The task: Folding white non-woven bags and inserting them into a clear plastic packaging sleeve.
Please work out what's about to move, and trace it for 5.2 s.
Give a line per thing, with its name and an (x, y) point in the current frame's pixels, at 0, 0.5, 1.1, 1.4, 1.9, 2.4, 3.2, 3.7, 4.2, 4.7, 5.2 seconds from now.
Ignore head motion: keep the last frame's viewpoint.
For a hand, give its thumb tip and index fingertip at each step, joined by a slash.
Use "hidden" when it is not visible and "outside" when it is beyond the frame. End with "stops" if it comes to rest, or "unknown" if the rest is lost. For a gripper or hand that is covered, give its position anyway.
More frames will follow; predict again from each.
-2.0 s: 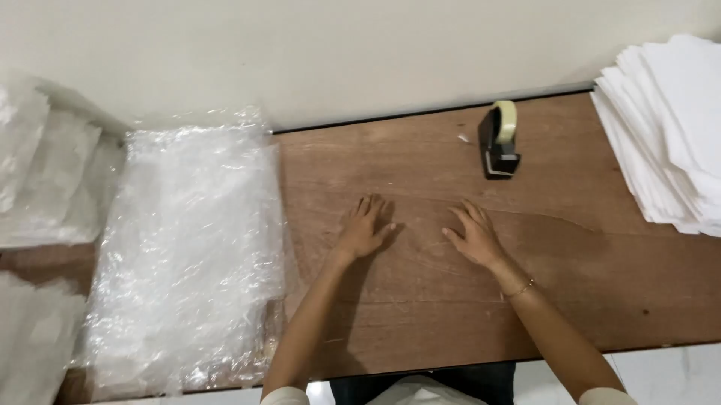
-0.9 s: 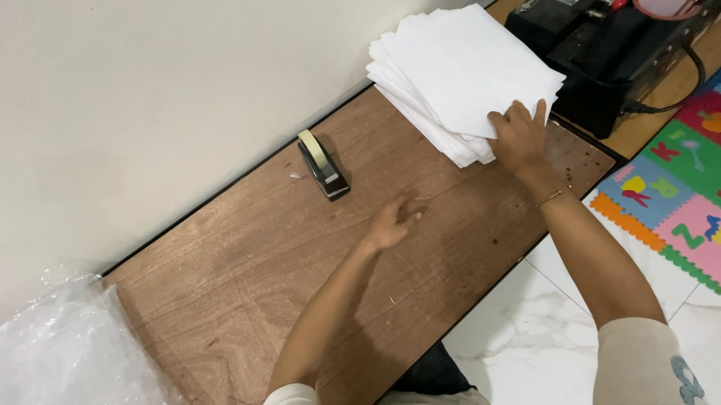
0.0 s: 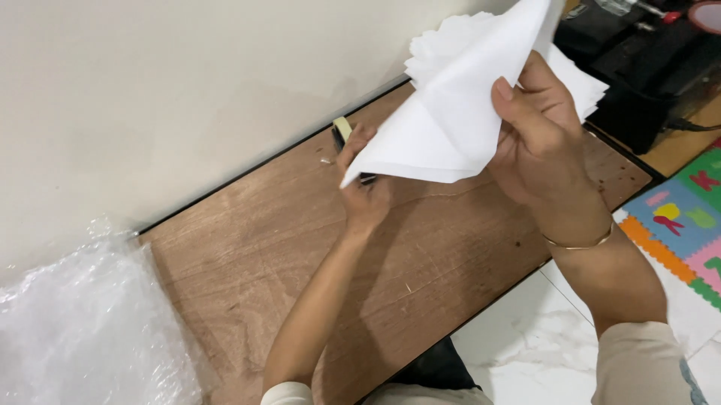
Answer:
white non-woven bag: (456, 107) (271, 189) (292, 257) (293, 247) stops
white non-woven bag: (569, 81) (569, 81) (569, 81) (569, 81) (569, 81) (569, 81) (569, 81) (569, 81) (504, 83) (375, 134) (242, 190)
left hand: (386, 161)/(365, 142) (159, 204)/(132, 192) (244, 250)/(218, 245) (246, 244)/(237, 234) (296, 246)/(277, 231) (295, 244)/(274, 232) (298, 233)/(275, 222) (377, 209)/(373, 186) (451, 199)/(445, 159) (385, 156)/(376, 133) (162, 164)/(146, 153)
right hand: (498, 85)/(486, 40) (407, 141)/(372, 149) (354, 322)/(378, 269) (352, 331)/(347, 297) (312, 306)/(309, 278) (314, 307)/(310, 278) (360, 266)/(354, 246) (509, 143)/(516, 118) (527, 86)/(533, 87) (525, 81)/(521, 44) (420, 217)/(388, 222)

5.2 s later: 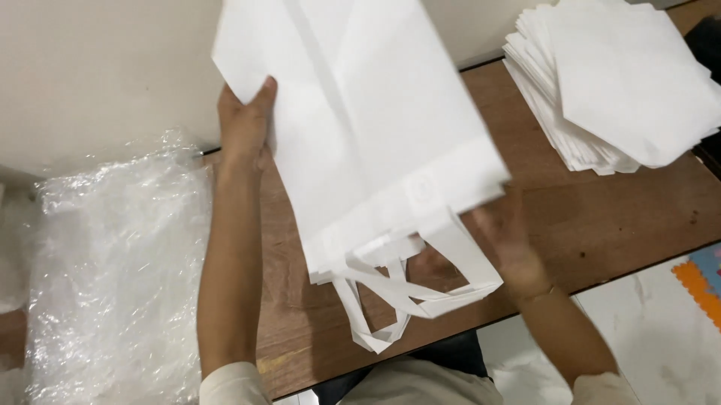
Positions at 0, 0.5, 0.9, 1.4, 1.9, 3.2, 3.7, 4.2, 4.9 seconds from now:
white non-woven bag: (360, 118) (350, 199) (355, 200) (352, 201) (352, 201) (352, 201) (352, 201) hidden hidden
white non-woven bag: (631, 81) (631, 81) (631, 81) (631, 81) (631, 81) (583, 80) (390, 134) (352, 204) (350, 197)
left hand: (274, 78)/(257, 65) (308, 179)/(291, 168) (312, 181)/(284, 171) (350, 198)/(334, 182) (359, 189)/(339, 169) (504, 153)/(497, 97) (292, 81)/(272, 58) (306, 174)/(291, 163) (356, 194)/(340, 175)
right hand: (507, 197)/(468, 195) (396, 313)/(408, 269) (412, 306)/(407, 276) (376, 254)/(377, 229) (434, 209)/(439, 189) (636, 69)/(670, 30) (536, 170)/(501, 140) (401, 309)/(390, 302) (363, 262)/(363, 236)

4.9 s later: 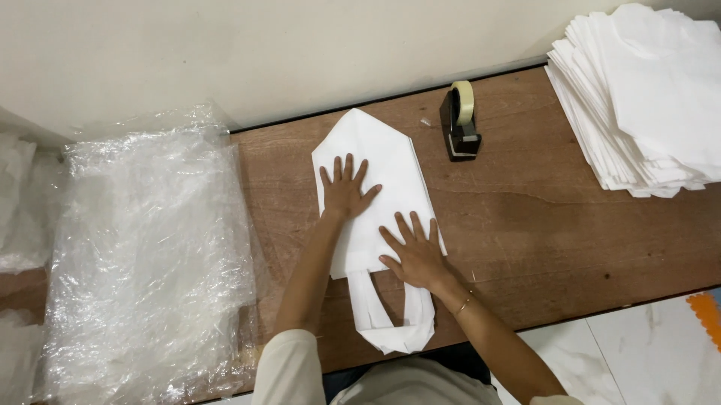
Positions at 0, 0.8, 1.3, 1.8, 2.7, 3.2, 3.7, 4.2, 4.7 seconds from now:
white non-woven bag: (665, 88) (665, 88) (696, 81) (651, 100) (367, 185) (371, 193) stops
left hand: (380, 186)/(365, 165) (555, 189)/(550, 155) (574, 171)/(586, 122) (575, 78)/(566, 75) (332, 177)/(308, 163) (340, 181)/(309, 160) (386, 192)/(374, 170) (441, 176)/(430, 143) (563, 216)/(583, 188)
right hand: (382, 256)/(383, 229) (629, 155)/(661, 125) (712, 138)/(693, 134) unknown

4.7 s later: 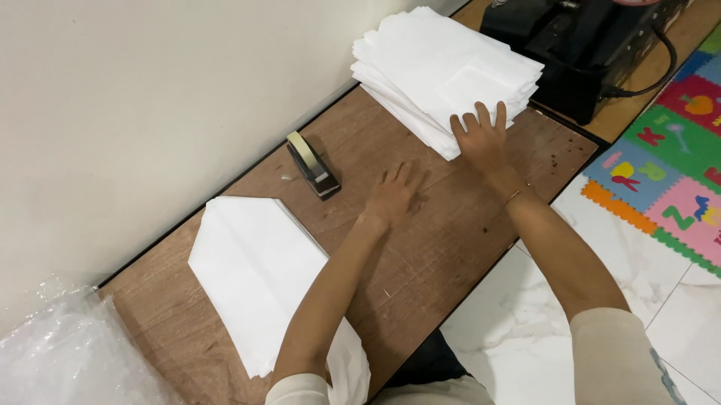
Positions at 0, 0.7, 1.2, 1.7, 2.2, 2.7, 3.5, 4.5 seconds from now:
white non-woven bag: (453, 68) (370, 80) (234, 152) (257, 269) (257, 270) (263, 283) stops
white non-woven bag: hidden hidden (443, 65) (443, 65) (443, 65) (443, 65) (443, 65) (332, 119)
left hand: (421, 205)/(423, 175) (318, 124)/(319, 108) (138, 185)/(120, 168) (222, 288)/(194, 287) (227, 290)/(198, 289) (265, 258)/(245, 241) (414, 195)/(412, 170) (233, 127)/(221, 111)
right hand: (459, 126)/(457, 120) (504, 86)/(495, 92) (312, 242)/(309, 197) (335, 342)/(334, 302) (346, 351)/(338, 331) (281, 324)/(278, 297) (463, 147)/(466, 109) unknown

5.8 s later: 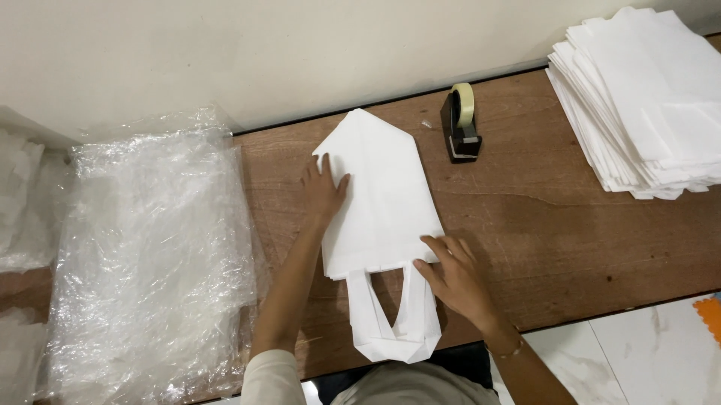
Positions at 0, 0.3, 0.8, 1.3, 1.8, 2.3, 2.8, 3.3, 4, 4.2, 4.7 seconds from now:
white non-woven bag: (653, 88) (653, 88) (653, 88) (653, 88) (614, 78) (469, 77) (373, 193) (377, 191) stops
left hand: (349, 174)/(327, 157) (381, 183)/(367, 165) (470, 162)/(466, 130) (597, 207)/(610, 178) (598, 71)/(552, 71) (408, 14)/outside (330, 179)/(318, 169) (338, 180)/(312, 170) (397, 175)/(380, 153) (455, 169)/(450, 140) (574, 210)/(596, 187)
right hand: (414, 263)/(418, 242) (368, 258)/(365, 236) (550, 191)/(556, 172) (640, 160)/(639, 151) outside (573, 197)/(560, 154) (417, 299)/(418, 268) (431, 309)/(427, 285) (417, 244)/(413, 222) (531, 179)/(545, 158) (625, 178)/(658, 141)

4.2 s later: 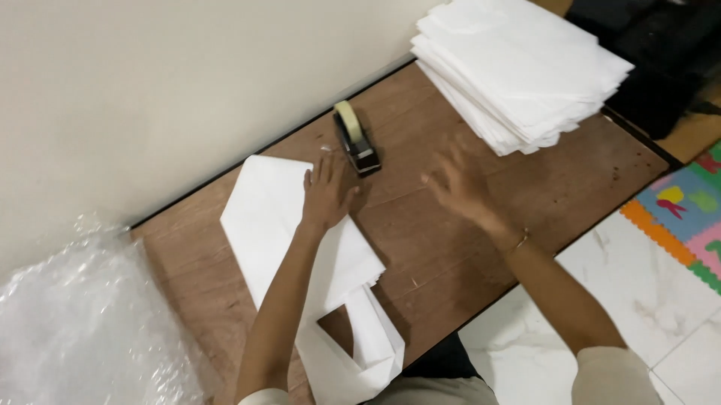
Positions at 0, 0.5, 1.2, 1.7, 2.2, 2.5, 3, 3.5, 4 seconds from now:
white non-woven bag: (524, 62) (524, 62) (506, 112) (319, 141) (290, 246) (294, 237) (287, 242) stops
left hand: (358, 188)/(344, 162) (474, 188)/(485, 162) (454, 120)/(472, 84) (171, 135)/(165, 112) (239, 242)/(217, 228) (245, 231)/(226, 222) (270, 216)/(243, 199) (300, 219)/(280, 206) (334, 184)/(304, 165)
right hand: (423, 178)/(429, 153) (508, 141)/(521, 101) (552, 96)/(552, 107) (483, 145)/(405, 127) (366, 335)/(371, 280) (374, 326)/(366, 300) (317, 304)/(315, 273) (321, 307)/(311, 283) (424, 212)/(426, 191)

